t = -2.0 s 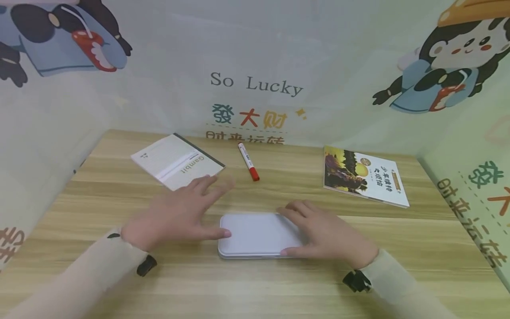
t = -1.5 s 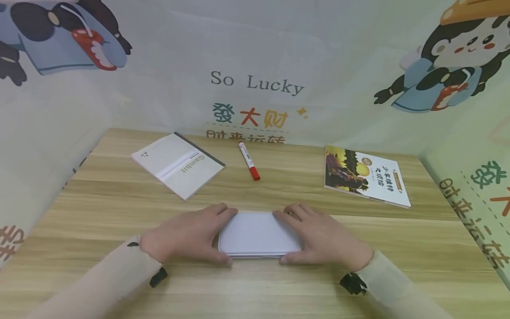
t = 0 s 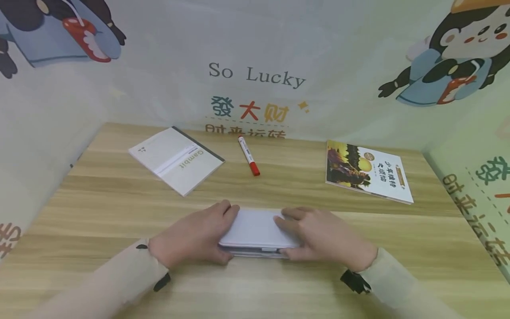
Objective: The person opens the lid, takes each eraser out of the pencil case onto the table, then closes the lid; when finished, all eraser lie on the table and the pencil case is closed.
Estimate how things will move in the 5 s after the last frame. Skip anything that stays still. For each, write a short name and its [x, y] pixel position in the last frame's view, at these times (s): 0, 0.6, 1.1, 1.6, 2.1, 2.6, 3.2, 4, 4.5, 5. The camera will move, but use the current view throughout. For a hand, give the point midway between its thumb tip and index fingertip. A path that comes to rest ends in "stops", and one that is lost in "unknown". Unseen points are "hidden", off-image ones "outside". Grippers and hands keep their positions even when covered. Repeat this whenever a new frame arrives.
white pencil case with hinged lid: [263, 231] [265, 230] [267, 230] [267, 218] [266, 213] stops
left hand: [230, 228] [228, 224] [222, 223] stops
right hand: [271, 228] [287, 229] [298, 218] [301, 190] [299, 182] [295, 182] [298, 179] [253, 214] [255, 215] [258, 216]

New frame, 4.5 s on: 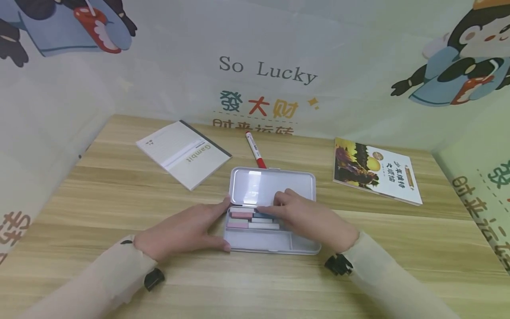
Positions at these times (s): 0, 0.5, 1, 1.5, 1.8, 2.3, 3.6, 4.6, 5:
small white eraser: [265, 211] [264, 211] [263, 210] [291, 207] [316, 201] [336, 205] stops
right hand: [262, 211] [265, 213] [267, 213] [286, 204] [307, 199] [326, 202] [321, 195] [256, 213] [257, 213]

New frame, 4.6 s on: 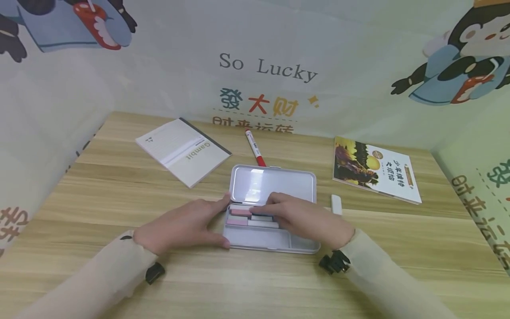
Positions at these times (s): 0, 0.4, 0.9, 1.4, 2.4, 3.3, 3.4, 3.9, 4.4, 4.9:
blue eraser: [261, 212] [262, 213] [271, 214] [285, 209] [354, 205] [358, 208] stops
right hand: [256, 211] [257, 211] [263, 213] [280, 207] [343, 202] [347, 208] [347, 208] [348, 201] [296, 206] [260, 215]

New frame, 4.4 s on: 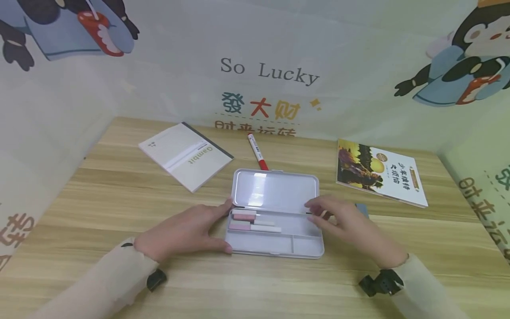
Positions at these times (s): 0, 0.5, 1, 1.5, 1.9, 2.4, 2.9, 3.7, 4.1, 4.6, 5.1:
small white eraser: [265, 222] [265, 222] [265, 222] [263, 221] [266, 220] [280, 215] [329, 210] [388, 218] stops
right hand: [299, 210] [263, 219] [253, 218] [248, 215] [256, 215] [273, 209] [318, 205] [374, 213] [374, 214] [372, 214] [373, 210]

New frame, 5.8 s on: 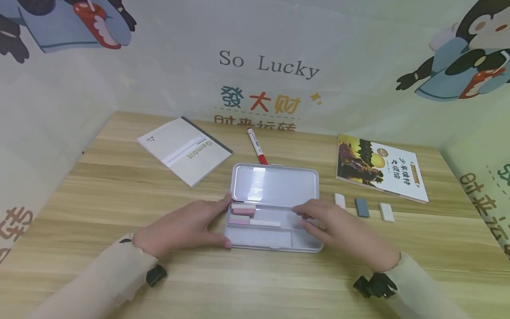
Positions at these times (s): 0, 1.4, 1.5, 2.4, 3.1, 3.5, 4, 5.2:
long white eraser: [265, 222] [261, 218] [261, 218] [282, 214] [342, 211] [397, 215] [413, 218] [409, 217]
right hand: [287, 213] [256, 218] [256, 216] [273, 205] [332, 200] [382, 203] [400, 209] [393, 207]

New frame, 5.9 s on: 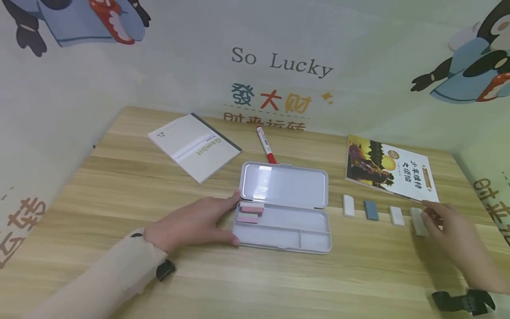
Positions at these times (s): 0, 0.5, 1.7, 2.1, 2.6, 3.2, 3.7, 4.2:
pink eraser: [252, 210] [252, 210] [252, 210] [251, 209] [250, 209] hidden hidden [286, 202]
right hand: [401, 206] [320, 202] [248, 207] [244, 205] [246, 207] [245, 207] [251, 207] [280, 199]

